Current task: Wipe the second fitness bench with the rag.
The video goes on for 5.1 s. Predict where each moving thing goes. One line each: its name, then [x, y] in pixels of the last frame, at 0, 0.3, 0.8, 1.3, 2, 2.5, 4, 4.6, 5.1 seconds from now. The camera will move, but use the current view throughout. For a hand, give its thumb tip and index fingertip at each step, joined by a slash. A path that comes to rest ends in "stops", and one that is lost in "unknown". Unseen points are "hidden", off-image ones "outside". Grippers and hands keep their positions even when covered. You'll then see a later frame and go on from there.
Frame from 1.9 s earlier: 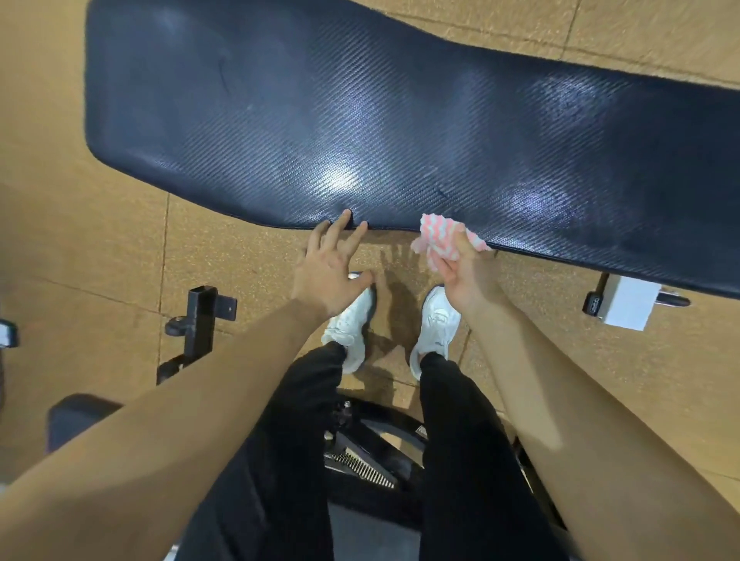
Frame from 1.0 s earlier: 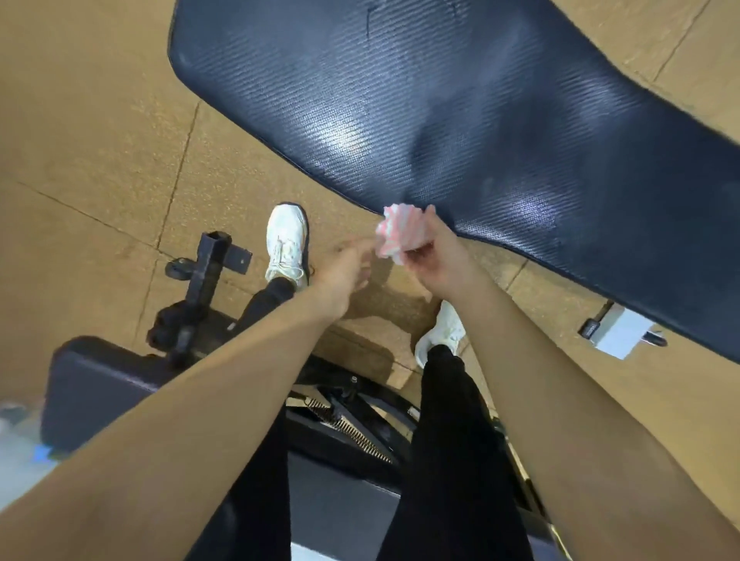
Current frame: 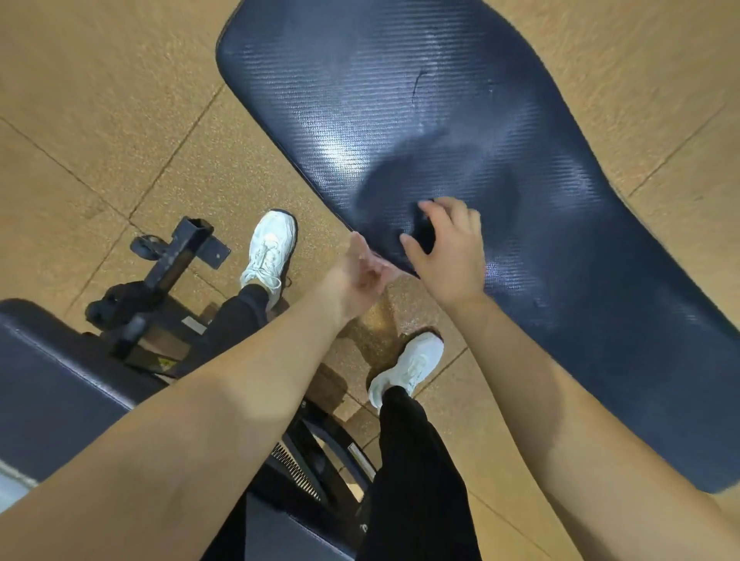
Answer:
pink and white striped rag: [379, 264] [344, 227] [267, 153] [231, 105] outside [299, 106] [483, 74] [405, 192] [563, 188]
left hand: [366, 236]/[383, 253] [338, 197]/[376, 209] [252, 137]/[279, 136] [224, 88]/[243, 88] outside [269, 102]/[288, 85] [279, 153]/[278, 95] [293, 174]/[276, 110] [356, 270]/[361, 219]
right hand: [407, 235]/[424, 207] [366, 194]/[376, 136] [366, 193]/[377, 137] [361, 194]/[373, 130] [352, 187]/[372, 123] [315, 119]/[331, 122] [433, 42]/[468, 1] [340, 207]/[348, 163] [528, 157]/[558, 126]

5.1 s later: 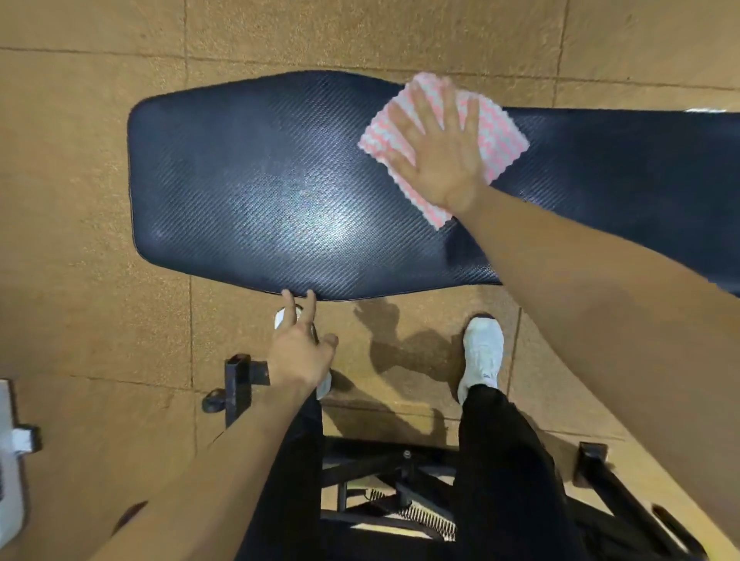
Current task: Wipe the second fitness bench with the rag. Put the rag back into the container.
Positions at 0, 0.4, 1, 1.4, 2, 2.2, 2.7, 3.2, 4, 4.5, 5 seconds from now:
pink and white striped rag: [443, 145] [436, 240] [587, 267] [694, 283] outside outside [618, 265] [535, 255] [373, 326] [239, 375] [210, 488]
left hand: [331, 331]/[308, 288] [360, 318]/[312, 294] [528, 313]/[502, 289] [633, 289]/[627, 243] [661, 278]/[609, 253] [657, 279]/[604, 259] [652, 289]/[618, 252] [495, 343]/[472, 316] [276, 479]/[280, 457] outside outside
right hand: [390, 148]/[399, 105] [421, 287]/[407, 243] [632, 294]/[640, 257] outside outside outside [715, 285]/[697, 247] [565, 283]/[558, 245] [329, 399]/[324, 400] outside outside

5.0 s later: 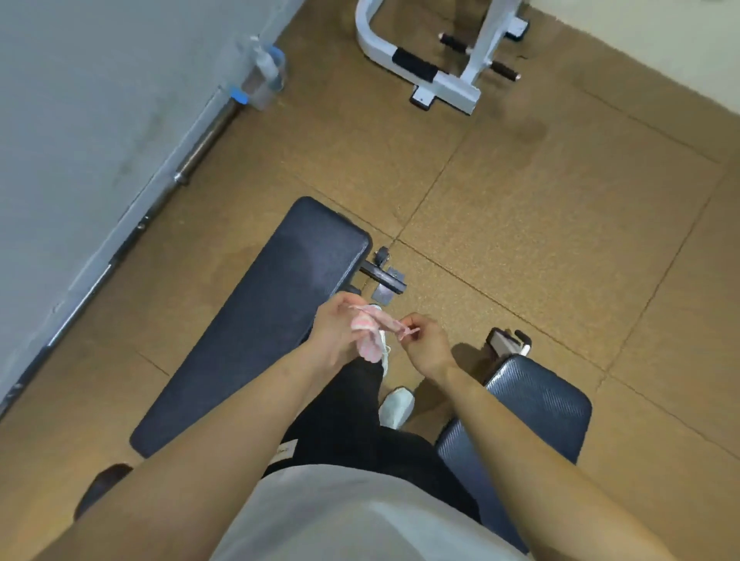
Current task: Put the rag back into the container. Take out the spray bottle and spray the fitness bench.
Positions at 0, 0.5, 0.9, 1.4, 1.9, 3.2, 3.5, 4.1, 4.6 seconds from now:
pink and white striped rag: [373, 327] [320, 249] [296, 246] stops
white spray bottle with teal label: [265, 62] [265, 62] [265, 62] [265, 62] [265, 62] [254, 48] [243, 45] [241, 74] [237, 173]
left hand: [357, 322]/[364, 313] [299, 227]/[300, 230] [329, 165]/[333, 169] [268, 45]/[273, 43] [226, 30]/[227, 25] outside/[211, 19] outside outside [273, 173]/[273, 181]
right hand: [403, 338]/[395, 336] [348, 223]/[343, 220] [376, 129]/[371, 135] [306, 4]/[312, 9] [232, 3]/[238, 1] outside outside [141, 18]/[146, 26] [206, 172]/[204, 179]

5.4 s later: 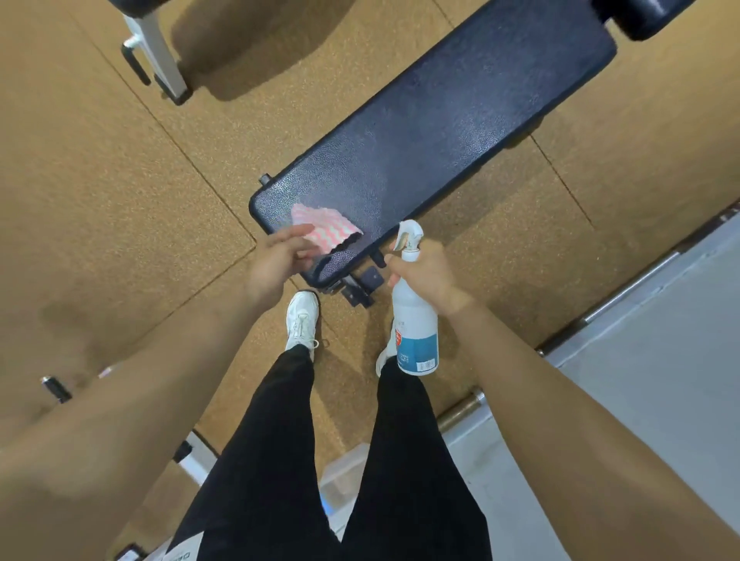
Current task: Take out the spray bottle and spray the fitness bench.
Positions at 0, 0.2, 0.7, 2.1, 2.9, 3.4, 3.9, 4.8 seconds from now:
pink and white striped rag: [325, 228] [310, 249] [286, 291] [596, 64] outside outside [432, 126] [172, 157]
white spray bottle with teal label: [414, 310] [403, 311] [422, 316] outside outside outside [564, 95] [323, 199]
left hand: [308, 250]/[312, 234] [293, 271]/[293, 252] [303, 342]/[282, 297] [685, 55]/[688, 14] outside outside [485, 122]/[449, 96] [119, 161]/[121, 142]
right hand: [387, 257]/[394, 259] [366, 258]/[379, 259] [405, 259]/[417, 253] outside outside outside outside [254, 85]/[270, 84]

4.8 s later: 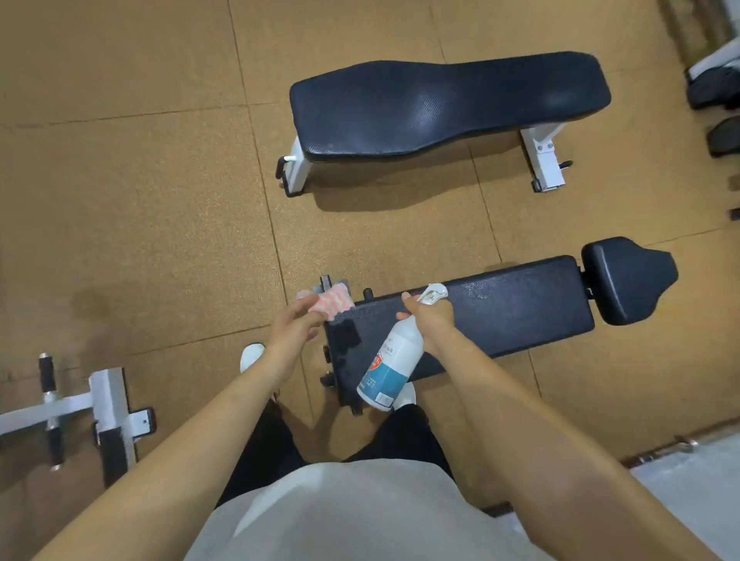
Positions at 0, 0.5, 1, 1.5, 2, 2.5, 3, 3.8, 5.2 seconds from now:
pink and white striped rag: [330, 301] [220, 213] [231, 80] [264, 22] outside [313, 10] [430, 6] [535, 0] [704, 40]
white spray bottle with teal label: [395, 356] [287, 256] [288, 99] [299, 56] [307, 28] [340, 36] [455, 28] [568, 15] outside
left hand: [325, 316]/[323, 299] [207, 222]/[215, 210] [249, 112]/[244, 99] [266, 50]/[264, 34] [274, 13]/[274, 1] [317, 27]/[306, 21] [438, 32]/[420, 20] [551, 25]/[535, 16] [706, 68]/[710, 55]
right hand: [402, 297]/[412, 302] [300, 205]/[300, 199] [323, 68]/[332, 67] [337, 46]/[333, 54] [346, 20]/[350, 40] [376, 20]/[375, 40] [482, 11]/[479, 22] outside outside

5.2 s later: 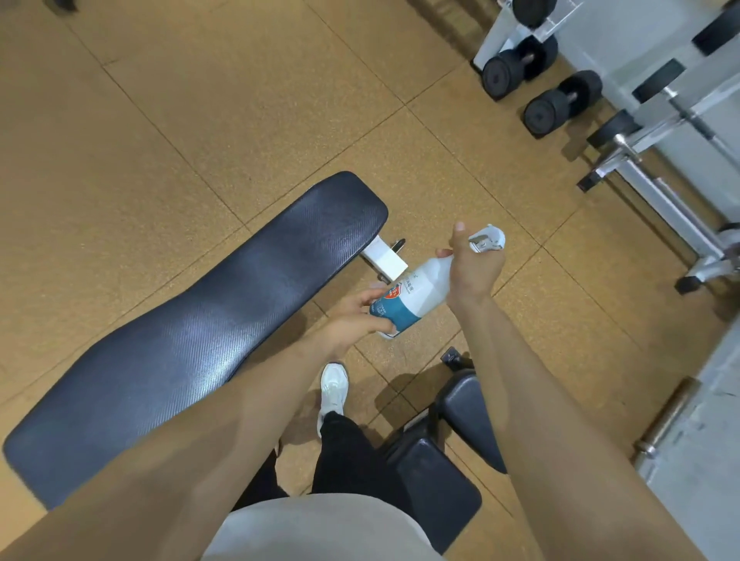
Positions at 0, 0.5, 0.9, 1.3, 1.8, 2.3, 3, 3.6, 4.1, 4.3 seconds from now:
pink and white striped rag: [377, 288] [361, 325] [274, 377] [223, 433] [172, 470] [115, 511] outside outside outside outside
white spray bottle with teal label: [421, 290] [396, 327] [313, 383] [263, 434] [239, 446] [152, 511] outside outside outside outside
left hand: [392, 335]/[396, 296] [374, 373]/[373, 334] [286, 436]/[296, 393] [234, 493]/[246, 453] [217, 512]/[225, 462] outside/[145, 530] outside outside outside outside
right hand: [454, 229]/[454, 237] [421, 262]/[425, 277] [332, 321]/[341, 324] [282, 368]/[293, 370] [250, 370]/[265, 382] [159, 435]/[173, 441] outside outside outside outside

